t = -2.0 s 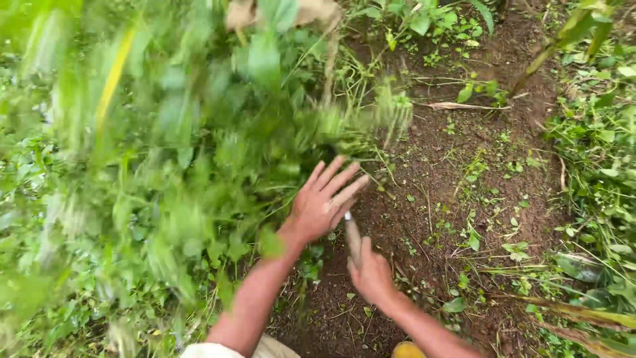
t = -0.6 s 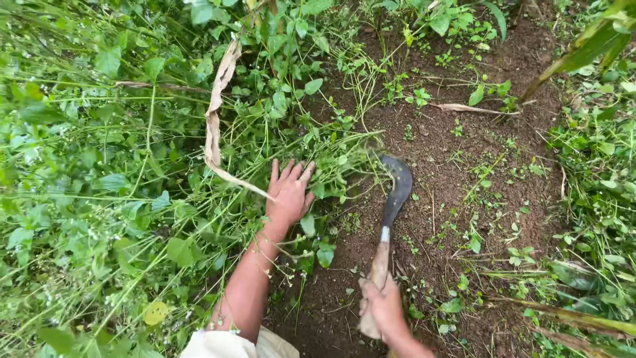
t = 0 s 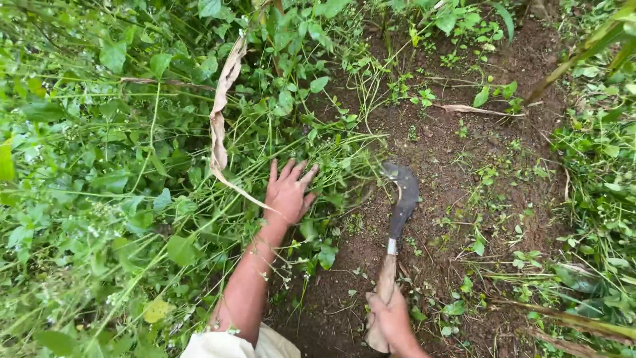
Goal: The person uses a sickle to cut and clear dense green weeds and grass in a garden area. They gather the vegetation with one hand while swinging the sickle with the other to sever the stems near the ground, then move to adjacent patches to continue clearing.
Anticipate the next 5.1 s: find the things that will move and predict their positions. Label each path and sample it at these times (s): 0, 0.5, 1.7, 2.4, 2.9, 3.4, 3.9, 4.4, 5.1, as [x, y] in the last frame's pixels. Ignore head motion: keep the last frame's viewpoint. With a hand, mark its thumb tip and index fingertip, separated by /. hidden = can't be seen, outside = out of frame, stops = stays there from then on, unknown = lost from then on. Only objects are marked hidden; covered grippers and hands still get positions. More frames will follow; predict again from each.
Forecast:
curved sickle with wooden handle: [394, 237] [391, 242] [390, 205] [449, 180] [377, 210] [451, 194] [390, 201] [382, 208] [373, 207]
bunch of long-stemmed green weeds: [255, 182] [252, 182] [250, 191] [250, 193] [247, 197] [246, 201] [243, 198] [244, 203] [236, 217]
left hand: [313, 195]/[318, 164] [309, 194]/[316, 170] [307, 195]/[316, 181] [307, 199]/[316, 185] [299, 207]/[310, 192] [301, 208]/[309, 200] [294, 205]/[311, 188] [286, 195]/[293, 163] [281, 204]/[295, 192]
right hand: [371, 291]/[374, 285] [369, 297]/[373, 294] [375, 260]/[378, 252] [401, 221]/[398, 228] [364, 259]/[366, 257] [396, 244]/[396, 244] [362, 262]/[370, 253] [366, 270]/[372, 261] [359, 260]/[363, 253]

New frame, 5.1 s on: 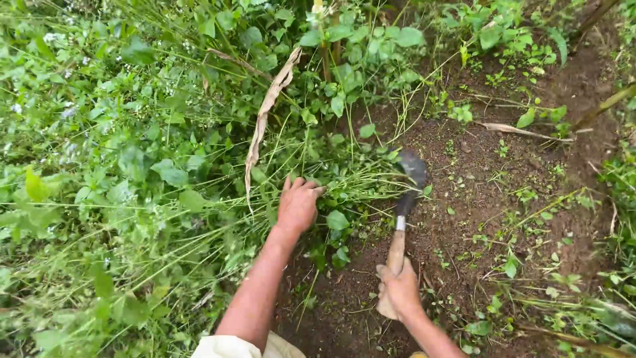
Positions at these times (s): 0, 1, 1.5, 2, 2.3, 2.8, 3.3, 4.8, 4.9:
curved sickle with wooden handle: [401, 216] [371, 229] [372, 267] [399, 257] [445, 231] [454, 216] [401, 223] [380, 244] [367, 260]
bunch of long-stemmed green weeds: [268, 207] [274, 231] [287, 230] [271, 236] [268, 248] [271, 251] [259, 248] [255, 257] [255, 258]
left hand: [312, 201]/[327, 191] [314, 235]/[323, 213] [330, 214]/[341, 192] [318, 223]/[327, 214] [317, 241]/[317, 233] [321, 246]/[316, 241] [304, 243]/[303, 239] [303, 255]/[308, 232] [297, 256]/[310, 232]
right hand: [382, 265]/[386, 260] [369, 287]/[377, 277] [369, 333]/[381, 320] [387, 313]/[394, 297] [402, 286]/[407, 282] [404, 269]/[414, 264] [390, 288]/[396, 274] [371, 309]/[378, 293] [374, 323]/[380, 302]

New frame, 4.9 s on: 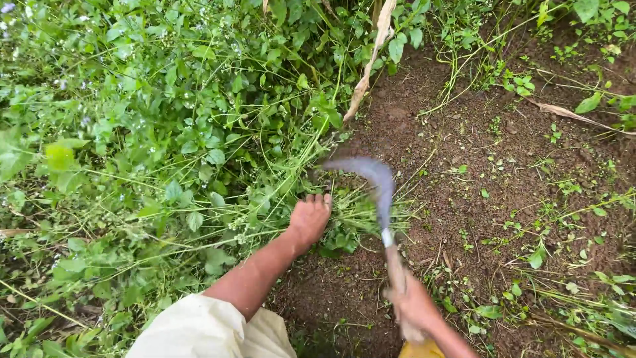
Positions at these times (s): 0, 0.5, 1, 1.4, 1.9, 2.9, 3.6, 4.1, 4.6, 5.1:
curved sickle with wooden handle: [385, 229] [382, 258] [358, 266] [360, 223] [406, 166] [378, 115] [364, 155] [390, 151] [383, 170] [369, 183]
bunch of long-stemmed green weeds: [270, 214] [267, 215] [241, 199] [233, 177] [249, 173] [256, 169] [243, 125] [241, 150] [227, 167] [211, 183]
left hand: [313, 217]/[328, 194] [312, 220]/[325, 204] [286, 207]/[282, 206] [278, 172]/[284, 170] [301, 168]/[305, 163] [310, 168]/[316, 149] [296, 130]/[306, 99] [296, 147]/[306, 126] [286, 170]/[294, 155] [263, 188]/[270, 175]
right hand: [386, 291]/[392, 272] [389, 325]/[396, 303] [365, 331]/[368, 298] [357, 285]/[363, 269] [375, 223]/[383, 221] [360, 176]/[372, 167] [359, 210]/[365, 204] [372, 205]/[378, 200] [369, 226]/[376, 222] [363, 240]/[367, 232]

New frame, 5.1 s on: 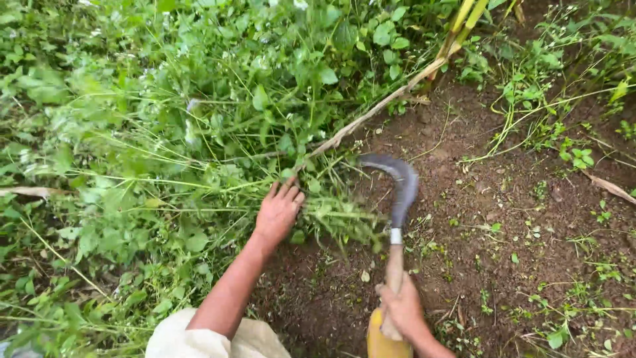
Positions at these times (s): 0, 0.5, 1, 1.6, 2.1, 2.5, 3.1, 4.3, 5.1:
curved sickle with wooden handle: [396, 228] [371, 233] [410, 203] [406, 193] [407, 202] [374, 202] [378, 203] [340, 256] [375, 214]
bunch of long-stemmed green weeds: [243, 194] [232, 195] [236, 201] [221, 212] [225, 221] [223, 220] [225, 225] [239, 206] [216, 223]
left hand: [290, 208]/[300, 197] [276, 215]/[292, 205] [278, 218]/[293, 207] [269, 221]/[277, 211] [270, 229]/[278, 216] [268, 230]/[277, 222] [274, 237]/[277, 225] [283, 217]/[299, 193] [259, 232]/[262, 239]
right hand: [379, 284]/[384, 275] [366, 291]/[370, 281] [391, 252]/[395, 248] [384, 244]/[389, 239] [381, 256]/[386, 253] [365, 256]/[370, 247] [361, 260]/[366, 251] [353, 323]/[363, 303] [354, 277]/[364, 261]

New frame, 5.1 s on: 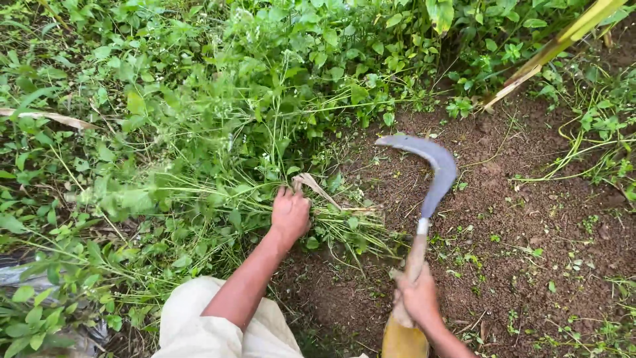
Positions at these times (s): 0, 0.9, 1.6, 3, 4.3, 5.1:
curved sickle with wooden handle: [424, 218] [372, 215] [393, 180] [368, 231] [357, 257] [395, 239]
bunch of long-stemmed green weeds: [253, 194] [232, 215] [231, 221] [239, 227] [251, 215] [244, 218]
left hand: [295, 212]/[296, 219] [277, 228]/[277, 236] [282, 230]/[278, 237] [287, 242]/[296, 231] [292, 221]/[317, 190] [292, 226]/[291, 230]
right hand: [392, 278]/[401, 263] [372, 273]/[376, 264] [366, 233]/[370, 228] [373, 295]/[375, 282] [373, 322]/[381, 310] [387, 303]/[397, 297]

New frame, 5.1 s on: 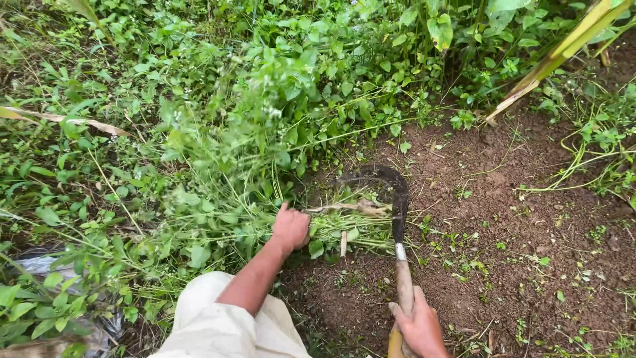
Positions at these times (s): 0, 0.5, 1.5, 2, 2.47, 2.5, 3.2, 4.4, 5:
curved sickle with wooden handle: [399, 243] [399, 230] [398, 235] [414, 243] [394, 246] [400, 244] [458, 243] [442, 247] [411, 244]
bunch of long-stemmed green weeds: [256, 219] [223, 190] [254, 196] [263, 199] [255, 204] [255, 201] [289, 204] [287, 211] [291, 208]
left hand: [301, 229]/[300, 232] [276, 186]/[269, 190] [305, 202]/[309, 195] [312, 199]/[311, 202] [302, 196]/[300, 193] [303, 197]/[302, 195] [362, 223]/[358, 162] [323, 242]/[308, 232] [346, 220]/[333, 215]
right hand: [391, 305]/[401, 300] [401, 269]/[412, 265] [409, 278]/[412, 267] [414, 282]/[419, 271] [415, 301]/[419, 286] [416, 301]/[420, 288] [426, 296]/[430, 291] [420, 299]/[427, 293] [415, 294]/[421, 282]

